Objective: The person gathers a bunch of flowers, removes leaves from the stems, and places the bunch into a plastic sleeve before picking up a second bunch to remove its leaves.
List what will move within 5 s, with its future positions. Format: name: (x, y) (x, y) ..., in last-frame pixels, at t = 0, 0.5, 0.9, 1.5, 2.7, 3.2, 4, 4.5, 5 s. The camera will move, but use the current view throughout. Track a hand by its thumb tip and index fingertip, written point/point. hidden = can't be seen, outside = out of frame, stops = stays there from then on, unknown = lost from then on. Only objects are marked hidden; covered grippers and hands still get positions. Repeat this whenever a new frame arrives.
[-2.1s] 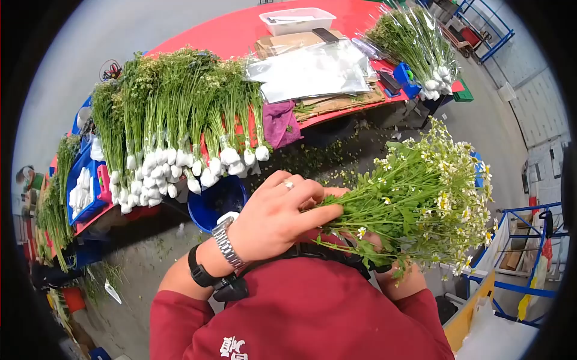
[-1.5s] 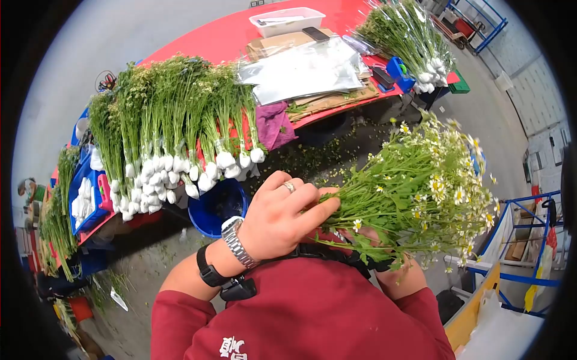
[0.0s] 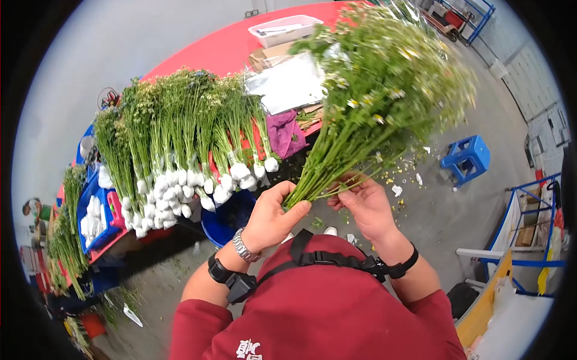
bunch of white daisies: (365, 112) (332, 113) (318, 114) (301, 118) (287, 129) (342, 140) (445, 150) (443, 154) (457, 157)
left hand: (308, 203)/(303, 200) (289, 203)/(291, 196) (278, 194)/(280, 194) (260, 200)/(273, 198) (240, 216)/(251, 225) (285, 229)/(293, 238) (397, 239)/(394, 243) (401, 237)/(398, 232) (408, 241)/(406, 233)
right hand: (339, 193)/(336, 178) (299, 188)/(299, 173) (288, 185)/(292, 169) (307, 172)/(287, 153) (278, 204)/(276, 182) (321, 218)/(314, 197) (430, 213)/(435, 210) (438, 236)/(435, 213) (444, 229)/(443, 211)

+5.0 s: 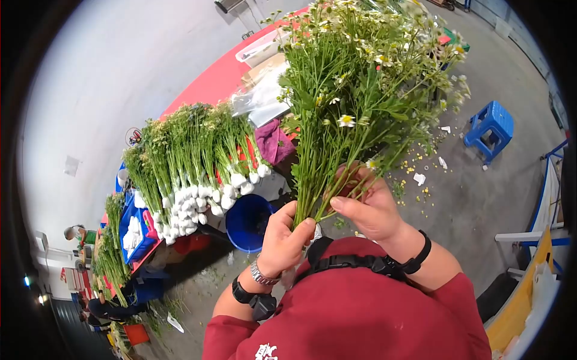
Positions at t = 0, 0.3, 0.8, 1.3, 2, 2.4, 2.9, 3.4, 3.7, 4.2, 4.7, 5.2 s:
bunch of white daisies: (352, 112) (357, 117) (365, 123) (379, 127) (370, 123) (384, 134) (392, 136) (381, 128) (385, 143) (379, 137) (378, 141) (392, 142)
left hand: (313, 219)/(317, 212) (311, 229)/(326, 220) (308, 240)/(328, 238) (315, 239)/(336, 240) (315, 229)/(327, 229) (323, 235)/(340, 226) (328, 240)/(345, 230) (320, 239)/(333, 234) (325, 242)/(334, 241) (320, 238)/(320, 236) (330, 234)/(323, 215) (322, 219)/(326, 215)
right hand: (336, 201)/(332, 179) (359, 219)/(328, 182) (353, 219)/(336, 204) (350, 220)/(343, 216) (355, 217)/(344, 181) (386, 194)/(348, 176) (386, 205)/(353, 199) (379, 213)/(367, 194) (425, 188)/(400, 180) (358, 230)/(355, 206) (342, 209)/(336, 194) (351, 222)/(346, 201)

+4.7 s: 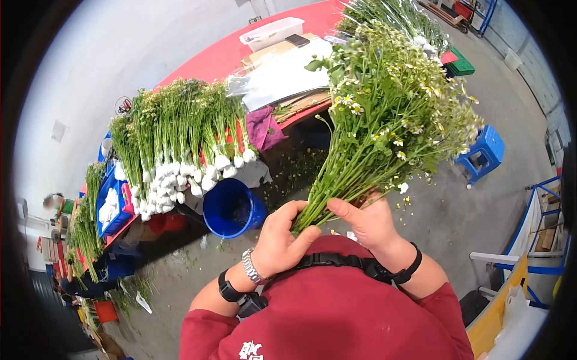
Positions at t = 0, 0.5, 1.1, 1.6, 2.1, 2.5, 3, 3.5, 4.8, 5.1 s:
bunch of white daisies: (379, 139) (392, 143) (398, 145) (397, 151) (393, 155) (386, 151) (376, 149) (369, 140) (356, 125) (344, 122)
left hand: (317, 227)/(311, 207) (311, 210)/(314, 207) (312, 216)/(323, 202) (327, 224)/(333, 202) (300, 211)/(297, 211) (309, 237)/(298, 202) (318, 217)/(309, 202) (309, 205)/(305, 199) (310, 194)/(304, 185) (304, 194)/(296, 184)
right hand: (333, 202)/(329, 187) (340, 217)/(337, 196) (342, 214)/(335, 197) (338, 230)/(340, 212) (343, 227)/(345, 198) (345, 217)/(339, 194) (340, 212)/(333, 194) (337, 219)/(335, 205) (334, 188)/(331, 193) (343, 228)/(349, 209)

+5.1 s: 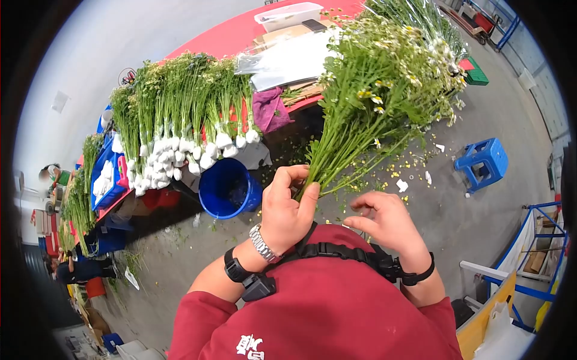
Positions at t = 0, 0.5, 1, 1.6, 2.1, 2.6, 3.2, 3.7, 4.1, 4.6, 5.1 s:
bunch of white daisies: (365, 112) (395, 129) (402, 127) (394, 132) (391, 137) (398, 140) (379, 143) (344, 179) (353, 161) (371, 109) (392, 72)
left hand: (314, 183)/(305, 172) (329, 197)/(326, 178) (338, 190)/(331, 179) (332, 189)/(325, 185) (323, 178)/(320, 179) (290, 183)/(279, 179) (345, 199)/(345, 156) (322, 210)/(329, 182) (330, 191)/(341, 169) (353, 136)/(367, 126) (376, 108)/(388, 104)
right hand: (349, 223)/(356, 205) (341, 192)/(340, 178) (341, 198)/(337, 182) (338, 201)/(333, 185) (337, 202)/(332, 188) (340, 204)/(334, 191) (343, 198)/(340, 181) (369, 203)/(366, 185) (370, 189)/(367, 172) (381, 147)/(381, 136) (386, 89)/(390, 82)

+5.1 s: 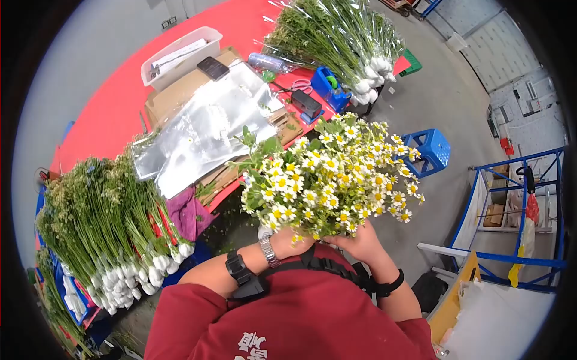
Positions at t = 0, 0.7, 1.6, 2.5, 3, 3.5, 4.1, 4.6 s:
bunch of white daisies: (329, 180) (387, 173) (399, 65) (353, 51) (338, 56) (348, 58) (334, 56) (305, 20)
clear plastic sleeve: (207, 130) (207, 130) (207, 130) (198, 124) (198, 123) (200, 126) (194, 116) (192, 115)
left hand: (312, 232)/(327, 221) (344, 195)/(344, 180) (263, 116)/(248, 113) (228, 124)/(222, 130) (223, 119)/(219, 127) (223, 125)/(220, 130) (240, 111)/(230, 111) (249, 86)/(236, 79)
right hand: (326, 239)/(329, 218) (410, 161)/(400, 153) (375, 109)/(376, 92) (308, 63)/(303, 51) (294, 60)/(285, 52) (294, 60)/(286, 51) (296, 60)/(287, 51) (285, 52)/(273, 46)

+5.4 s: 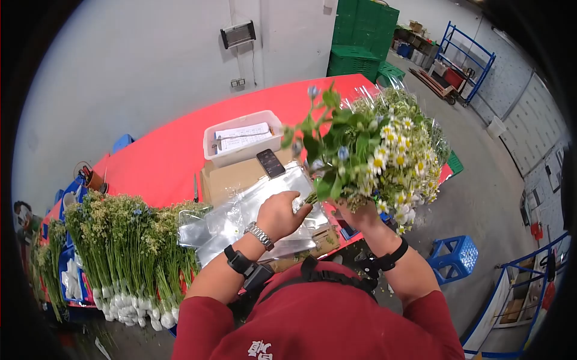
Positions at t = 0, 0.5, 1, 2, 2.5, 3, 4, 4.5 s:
bunch of white daisies: (365, 162) (376, 170) (356, 163) (368, 179) (351, 190) (341, 168) (345, 126) (353, 108)
clear plastic sleeve: (243, 211) (235, 214) (236, 215) (244, 216) (271, 235) (304, 221) (353, 190) (366, 178)
left hand: (304, 207)/(299, 200) (298, 199)/(299, 186) (300, 196)/(301, 184) (300, 203)/(306, 189) (308, 195)/(309, 174) (304, 185)/(306, 163) (298, 154)/(285, 131) (321, 145)/(299, 141)
right hand: (330, 199)/(329, 186) (347, 199)/(346, 187) (325, 198)/(328, 180) (345, 184)/(335, 172) (359, 184)/(339, 172) (363, 149)/(343, 140) (361, 135)/(341, 116) (374, 117)/(357, 108)

